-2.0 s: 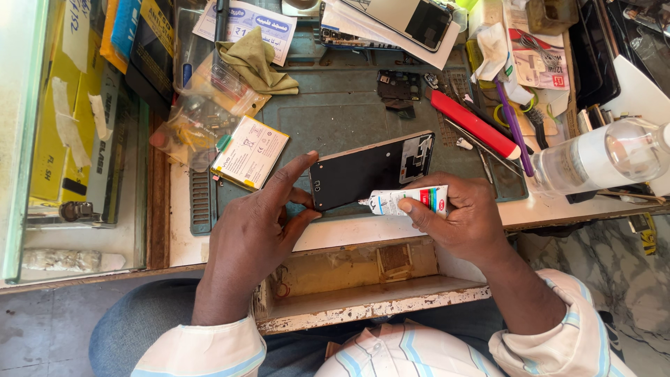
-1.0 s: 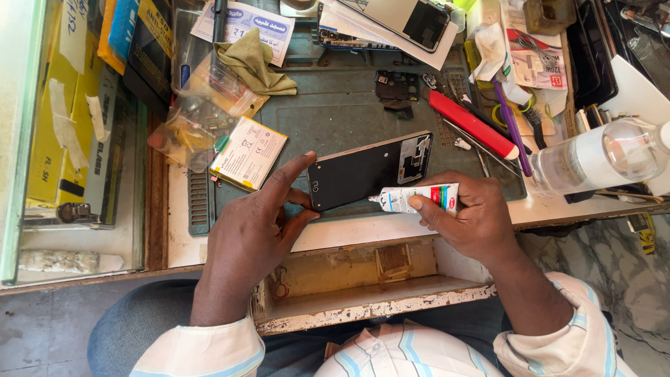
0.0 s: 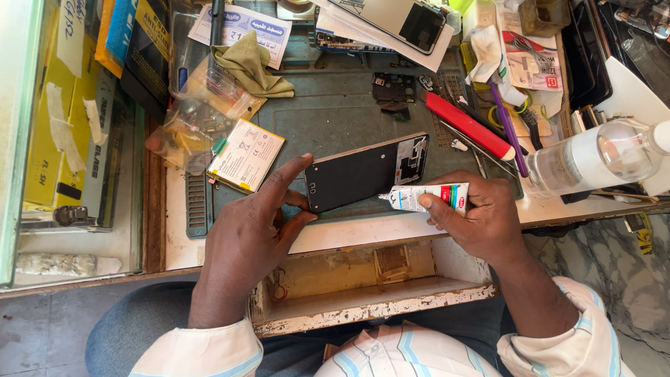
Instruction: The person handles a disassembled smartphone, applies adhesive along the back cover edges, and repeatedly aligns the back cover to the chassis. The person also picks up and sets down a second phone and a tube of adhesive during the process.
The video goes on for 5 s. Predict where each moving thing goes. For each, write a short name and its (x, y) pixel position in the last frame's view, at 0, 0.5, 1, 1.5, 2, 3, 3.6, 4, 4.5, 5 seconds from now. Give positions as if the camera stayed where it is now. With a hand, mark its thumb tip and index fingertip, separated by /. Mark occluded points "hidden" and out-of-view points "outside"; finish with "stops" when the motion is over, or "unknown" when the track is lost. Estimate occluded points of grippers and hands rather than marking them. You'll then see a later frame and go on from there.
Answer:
white adhesive tube: (426, 198) (431, 197) (440, 195) (427, 195) (432, 193) (435, 193) (429, 195) (428, 195) (424, 197) (418, 199)
right hand: (426, 201)/(429, 200) (432, 200)/(434, 197) (441, 197)/(444, 192) (427, 198)/(430, 196) (432, 196)/(436, 195) (435, 195)/(439, 194) (429, 198)/(433, 197) (428, 199)/(432, 197) (425, 201)/(427, 199) (417, 203)/(421, 202)

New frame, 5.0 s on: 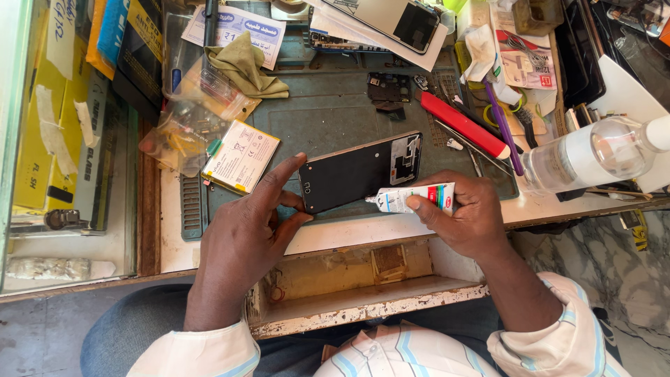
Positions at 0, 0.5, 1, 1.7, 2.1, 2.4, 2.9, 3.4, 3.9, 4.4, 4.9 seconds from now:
white adhesive tube: (414, 199) (401, 202) (387, 206) (417, 194) (378, 207) (372, 209) (379, 206) (382, 207) (455, 189) (489, 178) (498, 172)
left hand: (307, 221)/(298, 153) (306, 221)/(297, 154) (307, 222)/(299, 152) (305, 222)/(298, 152) (307, 221)/(297, 149) (306, 221)/(298, 149) (305, 222)/(295, 150) (307, 221)/(297, 147) (317, 227)/(294, 155) (314, 213)/(295, 165) (312, 213)/(295, 168)
right hand: (412, 203)/(416, 201) (399, 207)/(403, 202) (386, 211)/(385, 203) (416, 198)/(418, 195) (379, 215)/(380, 207) (369, 215)/(370, 206) (378, 212)/(379, 204) (383, 213)/(383, 204) (465, 192)/(461, 182) (509, 182)/(494, 174) (522, 178)/(497, 171)

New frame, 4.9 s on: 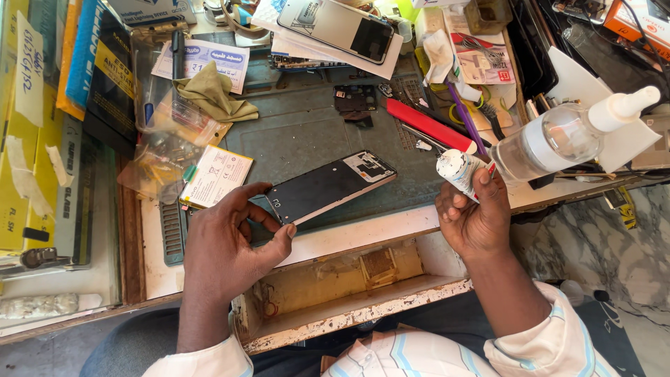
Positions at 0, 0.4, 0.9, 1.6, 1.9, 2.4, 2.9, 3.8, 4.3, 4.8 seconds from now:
white adhesive tube: (465, 172) (462, 171) (462, 169) (430, 152) (408, 151) (405, 152) (406, 150) (408, 149) (414, 143) (357, 141)
left hand: (288, 230)/(269, 189) (288, 231)/(270, 192) (293, 237)/(271, 191) (297, 251)/(271, 189) stops
right hand: (486, 174)/(464, 171) (484, 175)/(461, 172) (484, 171)/(459, 166) (432, 154)/(432, 148) (405, 149)/(410, 150) (402, 151)/(407, 154) (401, 149)/(406, 152) (405, 147)/(407, 148) (409, 140)/(414, 144) (355, 147)/(359, 143)

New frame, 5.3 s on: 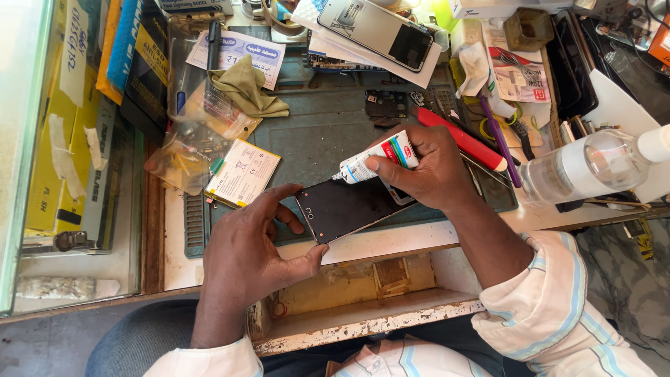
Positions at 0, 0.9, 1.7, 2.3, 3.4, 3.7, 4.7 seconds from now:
black phone chassis: (356, 203) (359, 201) (358, 194) (359, 195) (353, 189) stops
white adhesive tube: (377, 159) (414, 139) (457, 127) (463, 125) (468, 212) (416, 239) (311, 257)
left hand: (322, 254)/(299, 189) (321, 251)/(301, 188) (321, 247)/(300, 177) (322, 244)/(300, 174) (294, 241)/(277, 152) (222, 242)/(188, 171) (318, 257)/(328, 241)
right hand: (374, 166)/(378, 157) (418, 135)/(421, 135) (471, 129)/(464, 124) (475, 124)/(470, 121) (457, 235)/(477, 205) (414, 267)/(423, 235) (453, 170)/(454, 156)

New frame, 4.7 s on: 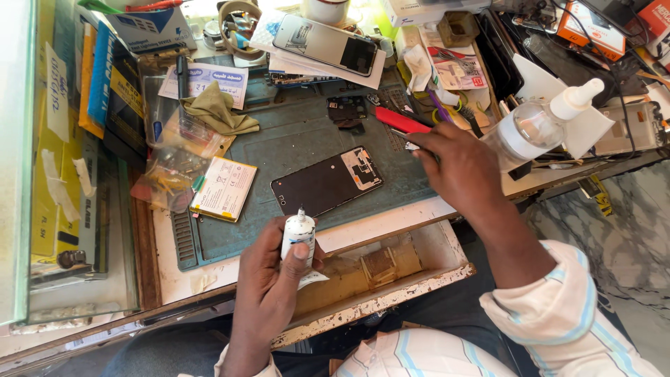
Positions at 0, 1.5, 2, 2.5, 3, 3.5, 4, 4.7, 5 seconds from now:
white adhesive tube: (299, 245) (336, 252) (334, 252) (333, 254) (338, 256) (339, 259) (339, 261) (441, 65) (428, 50)
small white tube cap: (412, 146) (379, 221) (378, 222) (379, 227) (367, 240) (364, 246) (357, 252) hidden hidden
left hand: (304, 243)/(314, 231) (344, 259)/(337, 235) (343, 259)/(339, 236) (342, 260)/(338, 236) (349, 264)/(342, 237) (351, 270)/(342, 244) (350, 272)/(338, 253) (316, 242)/(313, 238) (299, 235)/(295, 249)
right hand: (416, 154)/(415, 141) (382, 230)/(374, 219) (380, 231)/(373, 220) (380, 236)/(373, 227) (374, 245)/(365, 234) (361, 254)/(371, 244) (354, 254)/(372, 248) (452, 90)/(462, 87) (430, 76)/(443, 74)

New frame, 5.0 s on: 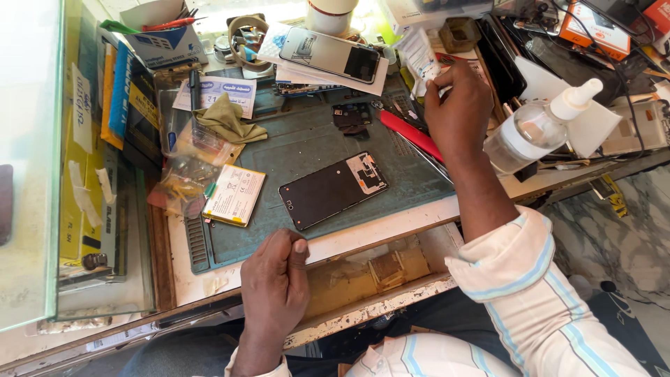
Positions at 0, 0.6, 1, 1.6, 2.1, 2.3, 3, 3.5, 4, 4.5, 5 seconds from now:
white adhesive tube: (421, 59) (401, 80) stops
silver-backed phone screen panel: (330, 54) (330, 54) (330, 54) (328, 56) (331, 58) (330, 56) (359, 135) (417, 196) (372, 269) (359, 273) (382, 323)
left hand: (304, 239)/(300, 252) (330, 264)/(326, 252) (300, 241)/(287, 266) (304, 243)/(304, 242) (296, 239)/(293, 254) (307, 244)/(306, 238) (283, 241)/(271, 266) (354, 322)/(361, 313) (366, 347)/(357, 305) (349, 289)/(330, 296) (357, 322)/(345, 325)
right hand: (428, 82)/(441, 80) (418, 100)/(432, 92) (402, 118)/(407, 111) (338, 75)/(337, 30) (343, 91)/(334, 28) (346, 84)/(334, 27) (381, 174)/(385, 100) (434, 246)/(433, 167) (403, 305)/(387, 231) (384, 302)/(377, 246) (432, 314)/(376, 307)

